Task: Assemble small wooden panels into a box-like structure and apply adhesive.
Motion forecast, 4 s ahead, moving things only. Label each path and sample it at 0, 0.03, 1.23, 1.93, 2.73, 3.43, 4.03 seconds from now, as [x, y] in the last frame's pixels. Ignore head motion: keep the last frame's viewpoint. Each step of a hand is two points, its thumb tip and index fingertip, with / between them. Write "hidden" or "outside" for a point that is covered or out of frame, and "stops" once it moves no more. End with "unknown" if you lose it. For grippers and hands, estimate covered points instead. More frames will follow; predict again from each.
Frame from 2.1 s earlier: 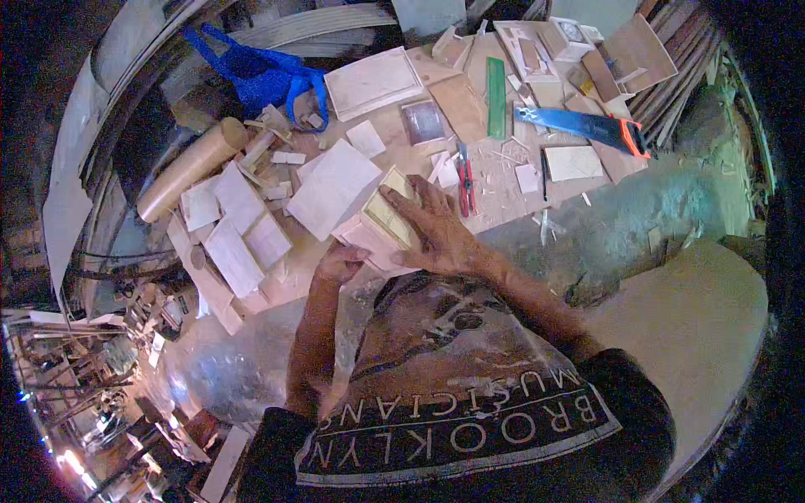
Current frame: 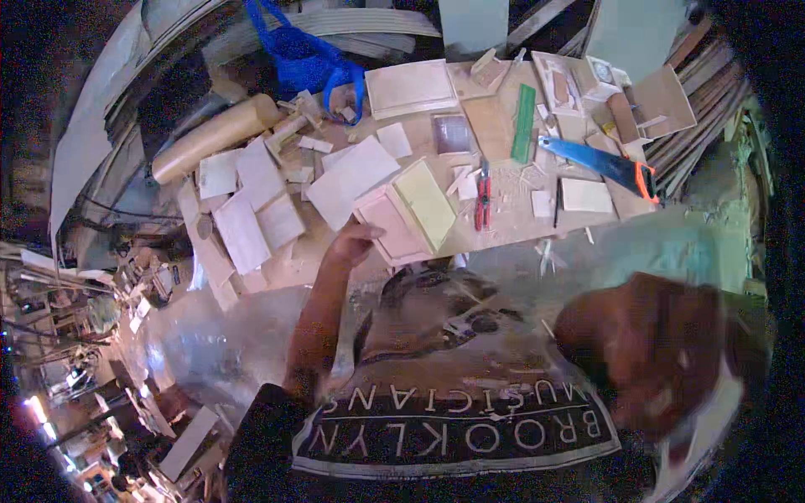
small wooden box with framed panel: [406, 214] [405, 214] [405, 223] [417, 227] [433, 222] [439, 219] [439, 219]
left hand: [380, 236]/[384, 199] [379, 235]/[383, 201] [382, 243]/[382, 211] [409, 230]/[395, 212] [416, 214]/[408, 207] [401, 210]/[399, 206] [343, 259]/[343, 260]
right hand: [677, 382]/[653, 381] [683, 405]/[658, 419] [425, 232]/[437, 167] [430, 222]/[437, 194] [447, 210]/[455, 191] [457, 200]/[472, 173] [444, 239]/[455, 213]

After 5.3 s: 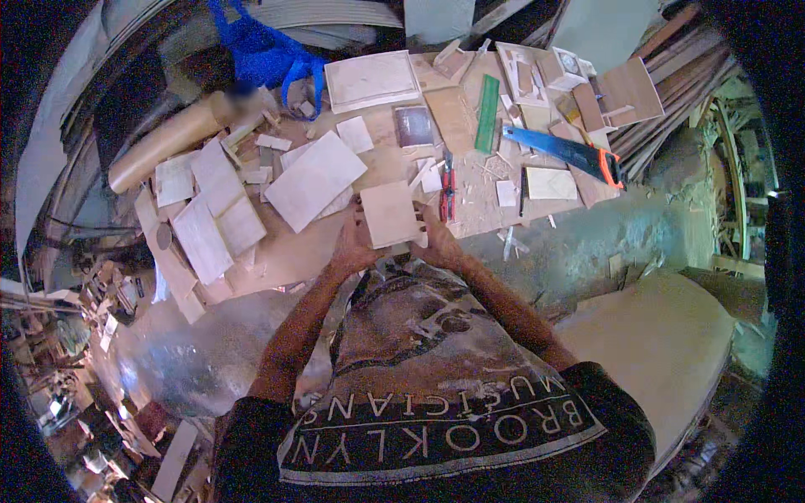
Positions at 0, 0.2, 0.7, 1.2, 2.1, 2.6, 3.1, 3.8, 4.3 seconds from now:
small wooden box with framed panel: [390, 215] [385, 217] [361, 240] [364, 239] [376, 212] [392, 207] stops
tiny wooden piece: hidden hidden [478, 194] [487, 185] [490, 227] [487, 200] [499, 197] [461, 192] [396, 242]
left hand: [394, 251]/[376, 201] [387, 246]/[363, 208] [352, 246]/[344, 226] [355, 243]/[341, 230] [372, 214]/[360, 201] [415, 205]/[411, 193] [493, 199]/[492, 193] [449, 193]/[455, 193] [391, 251]/[393, 242]
right hand: [407, 243]/[412, 203] [409, 244]/[413, 206] [473, 193]/[473, 186] [479, 178]/[479, 176] [489, 231]/[484, 227] [488, 211]/[489, 199] [499, 210]/[503, 195] [485, 201]/[479, 181] [400, 245]/[400, 232]

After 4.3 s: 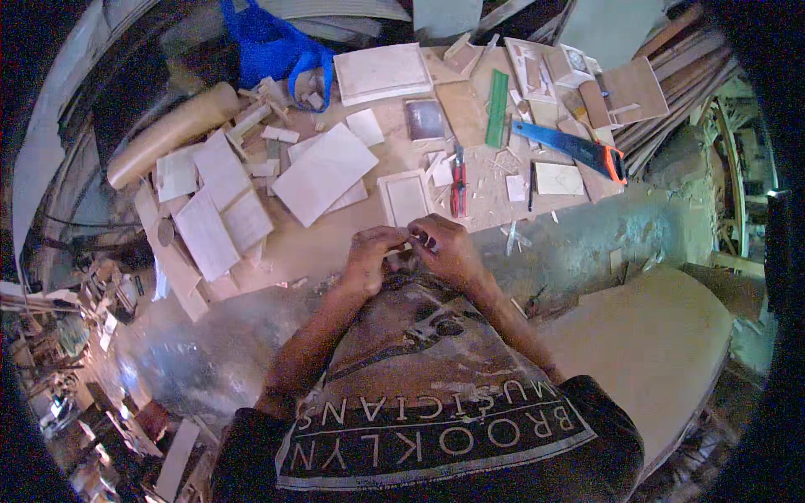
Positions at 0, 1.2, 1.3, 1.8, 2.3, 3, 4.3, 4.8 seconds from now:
left hand: [406, 245]/[408, 236] [376, 220]/[371, 210] [382, 215]/[378, 203] [385, 211]/[385, 198] [390, 207]/[388, 194] stops
right hand: [416, 239]/[415, 226] [414, 198]/[411, 186] [434, 194]/[430, 184] [479, 269]/[478, 261] [488, 279]/[488, 275] [488, 283]/[491, 282] [485, 283]/[485, 283] [511, 252]/[510, 249]

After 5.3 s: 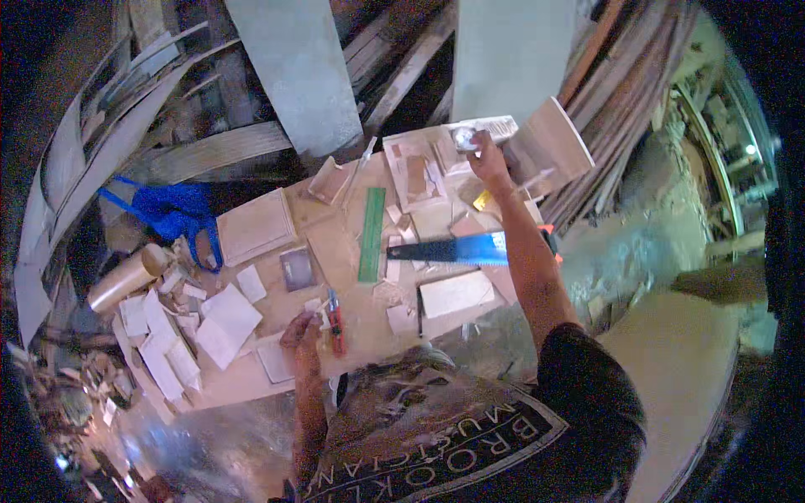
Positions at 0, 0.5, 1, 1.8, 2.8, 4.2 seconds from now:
tiny wooden piece: hidden hidden hidden [242, 314] [256, 306] [245, 361]
left hand: [315, 322]/[313, 315] [338, 312]/[338, 309] [335, 288]/[333, 276] [235, 326]/[250, 307] [243, 318]/[261, 300] [252, 356]/[241, 350]
right hand: [470, 151]/[477, 137] [458, 150]/[462, 135] [442, 186]/[436, 171] [265, 330]/[249, 324] [273, 326]/[259, 319] [313, 308]/[299, 297]

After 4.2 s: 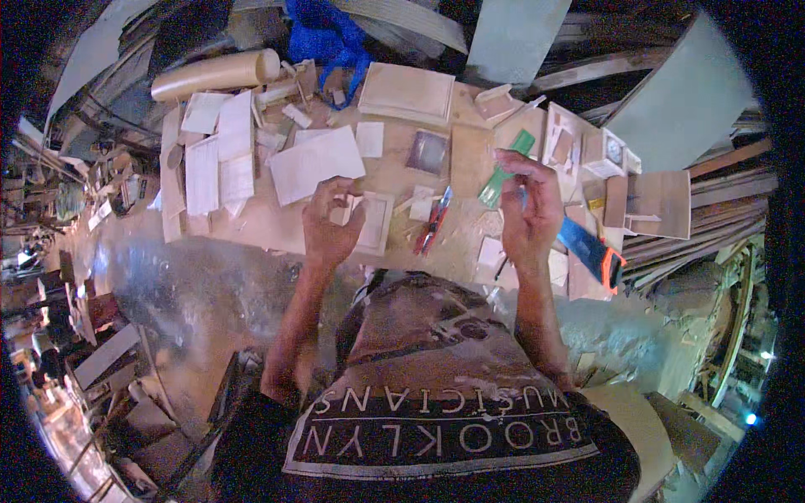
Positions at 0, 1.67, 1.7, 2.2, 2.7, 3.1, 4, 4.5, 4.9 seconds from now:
tiny wooden piece: [351, 201] hidden hidden hidden hidden [357, 217] [357, 216] hidden hidden
left hand: [362, 200]/[357, 187] [354, 222]/[376, 189] [353, 223]/[375, 189] [357, 220]/[369, 193] [359, 214]/[367, 193] [348, 209]/[353, 187] [354, 221]/[357, 204] [357, 222]/[363, 198] [357, 221]/[361, 198]
right hand: [507, 184]/[510, 165] [469, 234]/[471, 219] [468, 235]/[471, 220] [464, 238]/[465, 221] [463, 240]/[464, 221] [462, 238]/[462, 218] [449, 241]/[448, 221] [375, 223]/[404, 182] unknown

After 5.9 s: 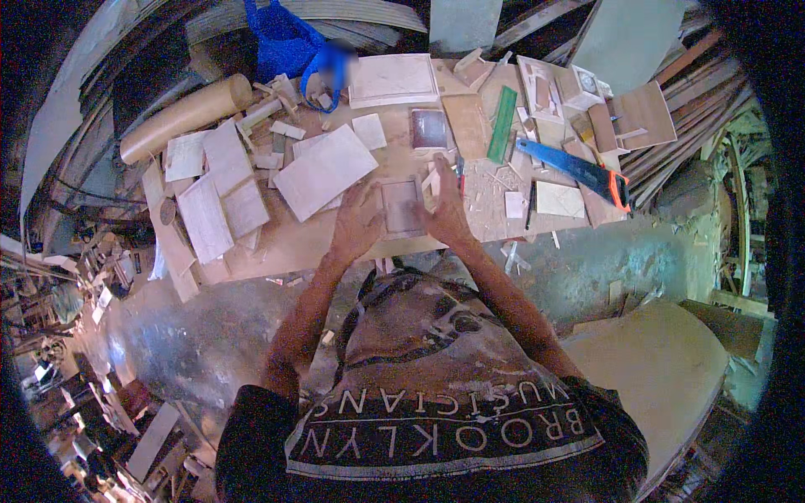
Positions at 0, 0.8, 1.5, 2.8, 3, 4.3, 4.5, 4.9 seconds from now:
left hand: [384, 213]/[376, 181] [391, 224]/[369, 189] [384, 223]/[359, 191] [381, 224]/[389, 208] [382, 223]/[388, 208] [325, 229]/[320, 222] [301, 270]/[294, 267] [377, 357]/[378, 357]
right hand: [410, 205]/[439, 157] [393, 203]/[423, 154] [389, 205]/[423, 156] [397, 202]/[427, 152] [408, 193]/[439, 150] [513, 250]/[525, 239] [531, 256]/[529, 254] [550, 251]/[542, 254]

